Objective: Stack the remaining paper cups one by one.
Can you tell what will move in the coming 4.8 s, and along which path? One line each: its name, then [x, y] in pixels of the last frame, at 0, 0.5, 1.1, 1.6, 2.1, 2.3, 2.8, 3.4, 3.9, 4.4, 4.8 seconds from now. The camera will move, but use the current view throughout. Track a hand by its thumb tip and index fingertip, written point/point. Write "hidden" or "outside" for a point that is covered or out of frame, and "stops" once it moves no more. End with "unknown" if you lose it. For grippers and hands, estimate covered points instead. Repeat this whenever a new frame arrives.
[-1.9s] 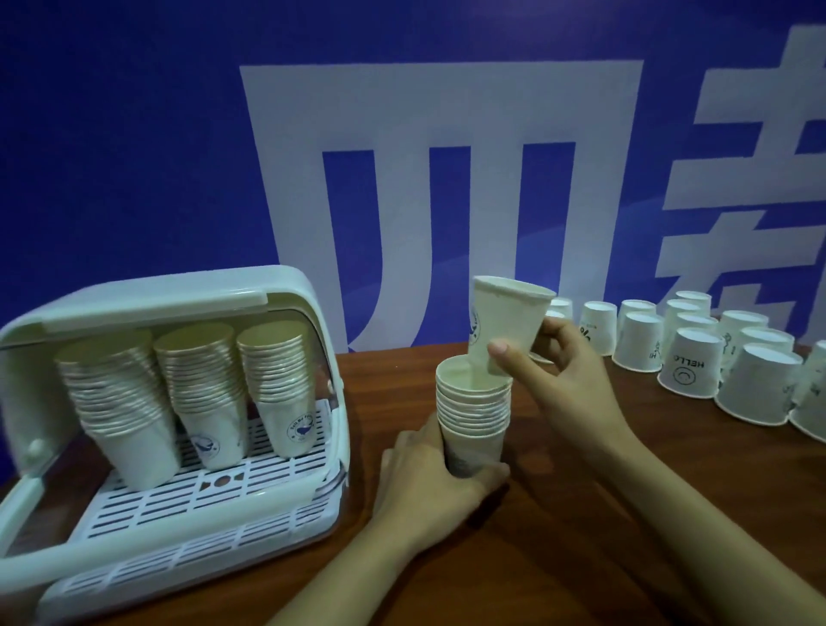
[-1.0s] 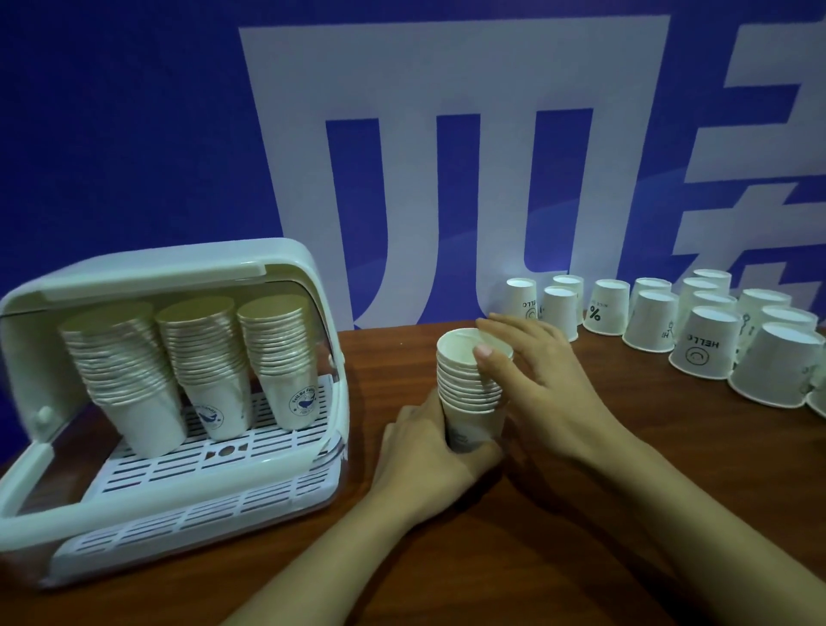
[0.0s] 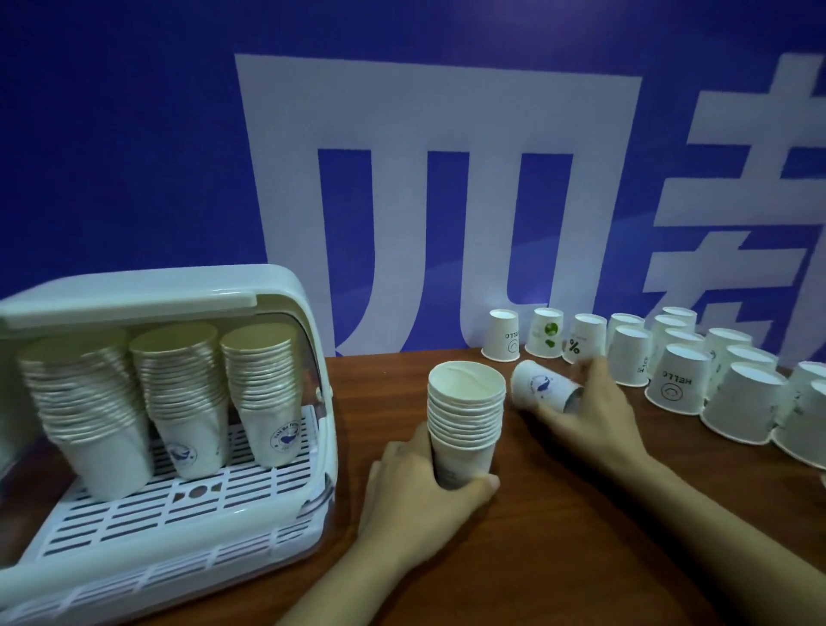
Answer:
stack of paper cups with green print: [465, 423] [471, 424] [476, 437] stops
paper cup with blue whale logo: [545, 388] [548, 330] [468, 358] [485, 371] [482, 382] hidden hidden hidden hidden hidden hidden
HELLO smiley paper cup: [680, 378] [680, 378] [680, 378] [680, 378] [680, 378] [680, 378] [689, 374] [658, 374] [590, 327] [494, 341] [486, 377]
left hand: [496, 472]/[455, 430] [506, 481]/[469, 439] [505, 484]/[460, 465] [511, 487]/[475, 445] [504, 486]/[478, 439] [512, 488]/[477, 441] [515, 492]/[478, 450] [519, 492]/[484, 450] [518, 492]/[482, 459] [518, 493]/[485, 453] [519, 489]/[486, 449]
right hand: [529, 405]/[569, 372] [528, 346]/[544, 320] [509, 365]/[502, 337] [537, 349]/[517, 316] [504, 388]/[482, 351] [547, 355]/[506, 351] [644, 410]/[676, 340] [609, 377]/[658, 338] [569, 331]/[584, 320] [493, 359]/[477, 340] [512, 360]/[484, 341]

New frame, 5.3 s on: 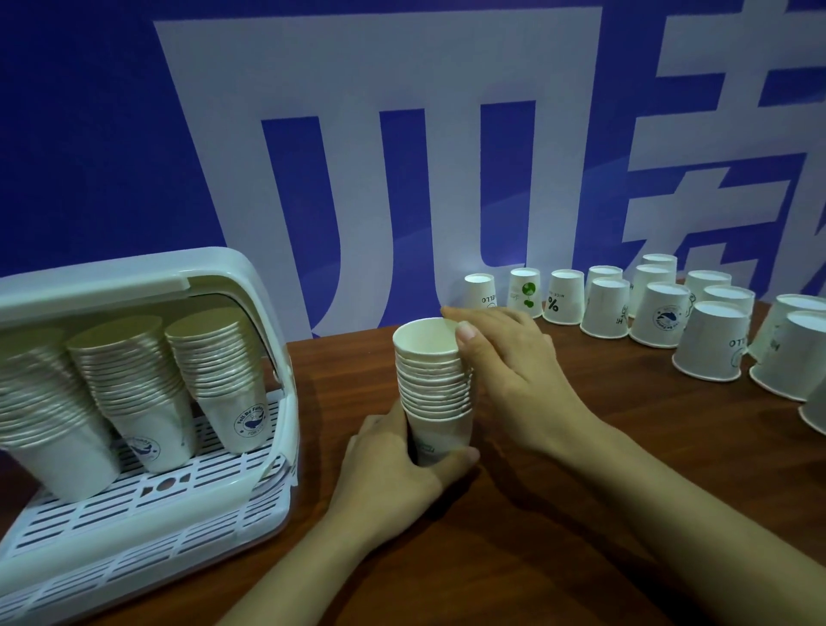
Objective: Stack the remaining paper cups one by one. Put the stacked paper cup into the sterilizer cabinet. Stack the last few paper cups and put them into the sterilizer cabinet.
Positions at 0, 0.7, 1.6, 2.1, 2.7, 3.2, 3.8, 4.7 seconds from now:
stack of paper cups with green print: [435, 392] [435, 389] [451, 397] [461, 399] [445, 393] [359, 379] [32, 417] [28, 468]
HELLO paper cup: [711, 341] [661, 336] [472, 284] [429, 301] [427, 344] hidden hidden hidden
left hand: [478, 447]/[444, 408] [477, 450]/[441, 417] [489, 459]/[455, 418] [486, 459]/[447, 428] [489, 446]/[453, 402] [408, 412]/[355, 360] [6, 514]/outside [86, 474]/outside
right hand: [465, 321]/[436, 307] [634, 338]/[681, 300] [467, 287]/[492, 241] [454, 314]/[482, 270] [463, 321]/[429, 305] [504, 341]/[482, 337] [481, 362]/[474, 360] [477, 362]/[470, 362]

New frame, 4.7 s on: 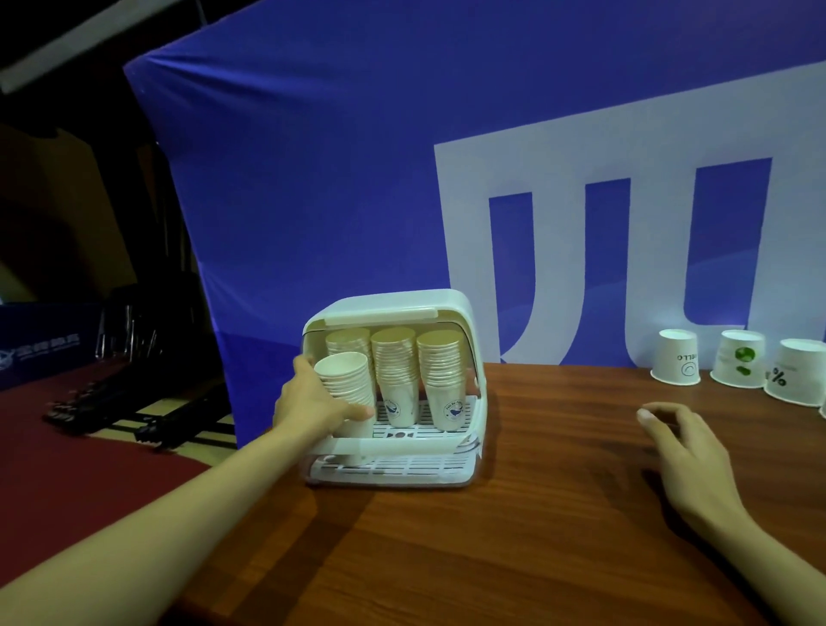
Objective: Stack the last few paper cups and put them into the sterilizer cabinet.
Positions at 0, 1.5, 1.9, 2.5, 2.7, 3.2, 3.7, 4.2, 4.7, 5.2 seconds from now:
HELLO smiley paper cup: [676, 356] [697, 361] [752, 312] [701, 346] [725, 386] [676, 415] [659, 417] [661, 419] [668, 417] [676, 430]
paper cup with green leaf print: [740, 358] [740, 358] [740, 358] [729, 343] [746, 369] [678, 393] [662, 397] [667, 400] [673, 399] hidden
paper cup with percent sign: [798, 370] [798, 370] [798, 370] [798, 370] [798, 370] [798, 370] [798, 370] [778, 377] [787, 356] [703, 370]
left hand: [375, 410]/[316, 365] [711, 352]/[687, 321] [773, 310]/[752, 284] [676, 331]/[664, 342] [705, 389]/[698, 396] [699, 444]/[641, 390] [685, 435]/[638, 408] [691, 436]/[638, 401] [697, 436]/[650, 410] [712, 442]/[667, 419]
right hand: [642, 410]/[637, 409] [734, 410]/[718, 415] unknown

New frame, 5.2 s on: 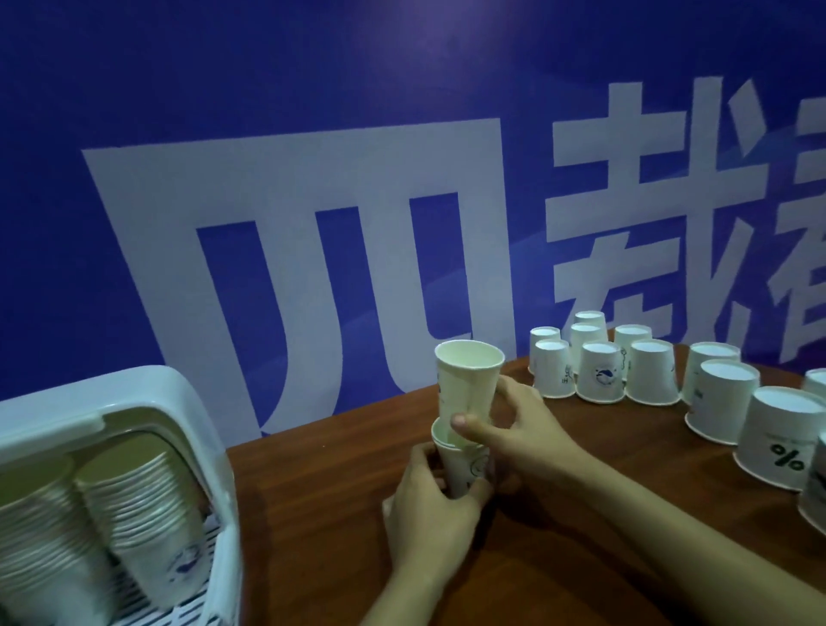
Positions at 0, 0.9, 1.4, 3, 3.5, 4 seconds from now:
paper cup with percent sign: [467, 390] [463, 425] [463, 427] hidden hidden hidden
paper cup with blue whale logo: [600, 372] [591, 386] [571, 401] hidden hidden hidden
right hand: [453, 415]/[466, 378] [563, 395]/[596, 352] [553, 412]/[588, 391] unknown

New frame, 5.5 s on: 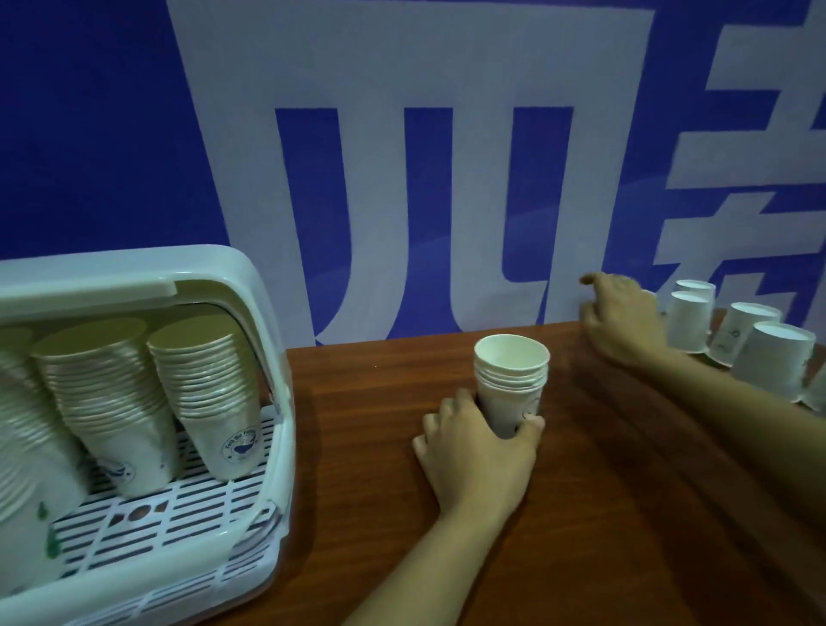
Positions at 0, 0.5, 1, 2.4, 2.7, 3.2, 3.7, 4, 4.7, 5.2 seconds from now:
HELLO smiley paper cup: [508, 403] hidden hidden [569, 429] [772, 544] outside outside outside outside outside
paper cup with blue whale logo: [648, 305] hidden hidden [589, 372] [804, 466] outside hidden hidden hidden hidden

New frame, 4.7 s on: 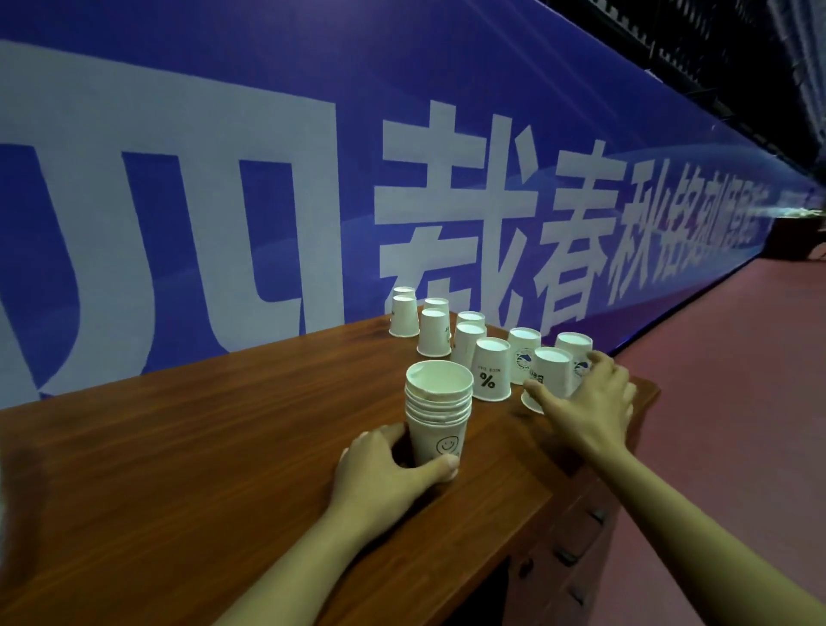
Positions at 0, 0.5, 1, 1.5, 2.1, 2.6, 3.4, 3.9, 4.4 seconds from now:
HELLO smiley paper cup: [438, 440] [436, 440] [438, 440] [439, 440] [440, 442] [440, 442] [435, 438] [400, 422] [405, 422]
paper cup with black lettering: [549, 377] [534, 380] [577, 320] [550, 373] [456, 315] [453, 341] [429, 383] hidden hidden
paper cup with blue whale logo: [574, 355] [574, 355] [574, 355] [544, 402] [501, 303] [448, 303] [425, 366] [401, 355] [406, 355]
paper cup with percent sign: [490, 369] [490, 369] [490, 369] [490, 369] [490, 369] [490, 369] [490, 369] [484, 365] [528, 300]
left hand: [458, 455]/[431, 437] [459, 456]/[436, 433] [460, 454]/[438, 434] [460, 453]/[435, 434] [463, 451]/[435, 433] [458, 449]/[437, 443] [457, 442]/[427, 397] [425, 422]/[398, 400] [430, 415]/[409, 398]
right hand: [527, 382]/[586, 359] [517, 378]/[553, 379] [562, 319]/[591, 322] [531, 383]/[563, 375] [466, 331]/[483, 276] [444, 344]/[435, 291] [429, 348]/[418, 339] [461, 369]/[508, 349] [509, 301]/[539, 288]

